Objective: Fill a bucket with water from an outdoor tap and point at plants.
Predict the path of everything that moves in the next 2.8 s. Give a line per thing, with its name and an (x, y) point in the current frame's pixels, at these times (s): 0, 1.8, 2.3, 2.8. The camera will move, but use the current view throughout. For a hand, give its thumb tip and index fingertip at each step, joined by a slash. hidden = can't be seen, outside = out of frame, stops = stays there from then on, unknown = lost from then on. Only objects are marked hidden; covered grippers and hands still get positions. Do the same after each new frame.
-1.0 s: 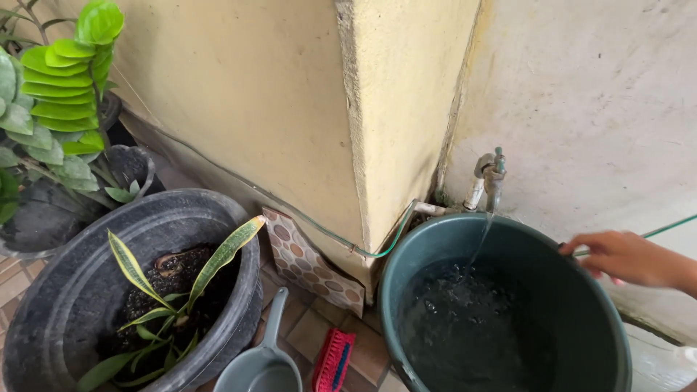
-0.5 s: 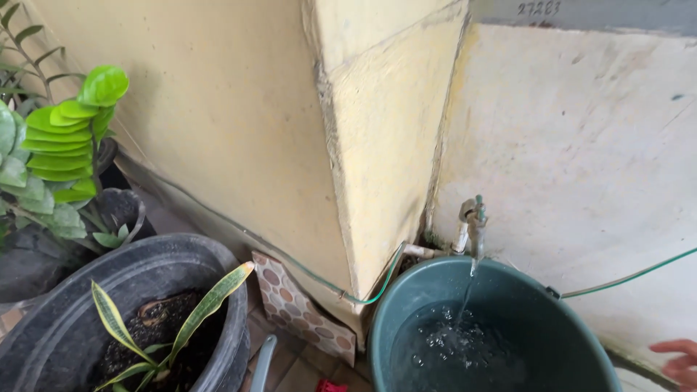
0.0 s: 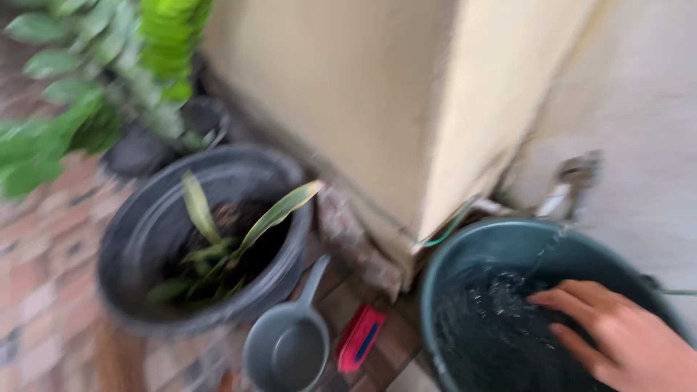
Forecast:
gray plastic water dipper: (288, 340) (268, 370) outside outside
red scrub brush: (360, 339) (360, 339) (343, 327) hidden
right hand: (559, 330)/(542, 296) (309, 365)/(308, 349) (378, 356)/(366, 337) (341, 363)/(326, 356)

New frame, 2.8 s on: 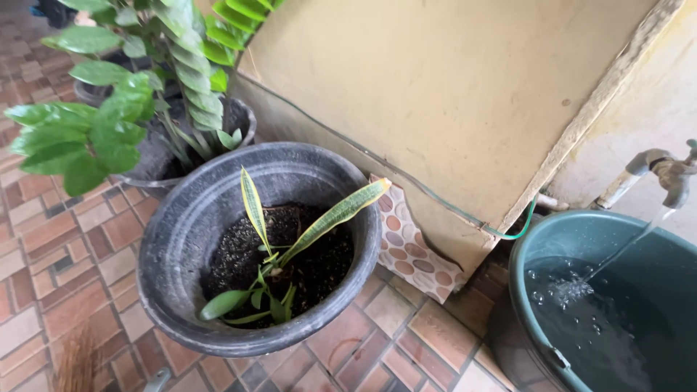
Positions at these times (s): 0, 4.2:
right hand: (386, 366)/(368, 358) outside

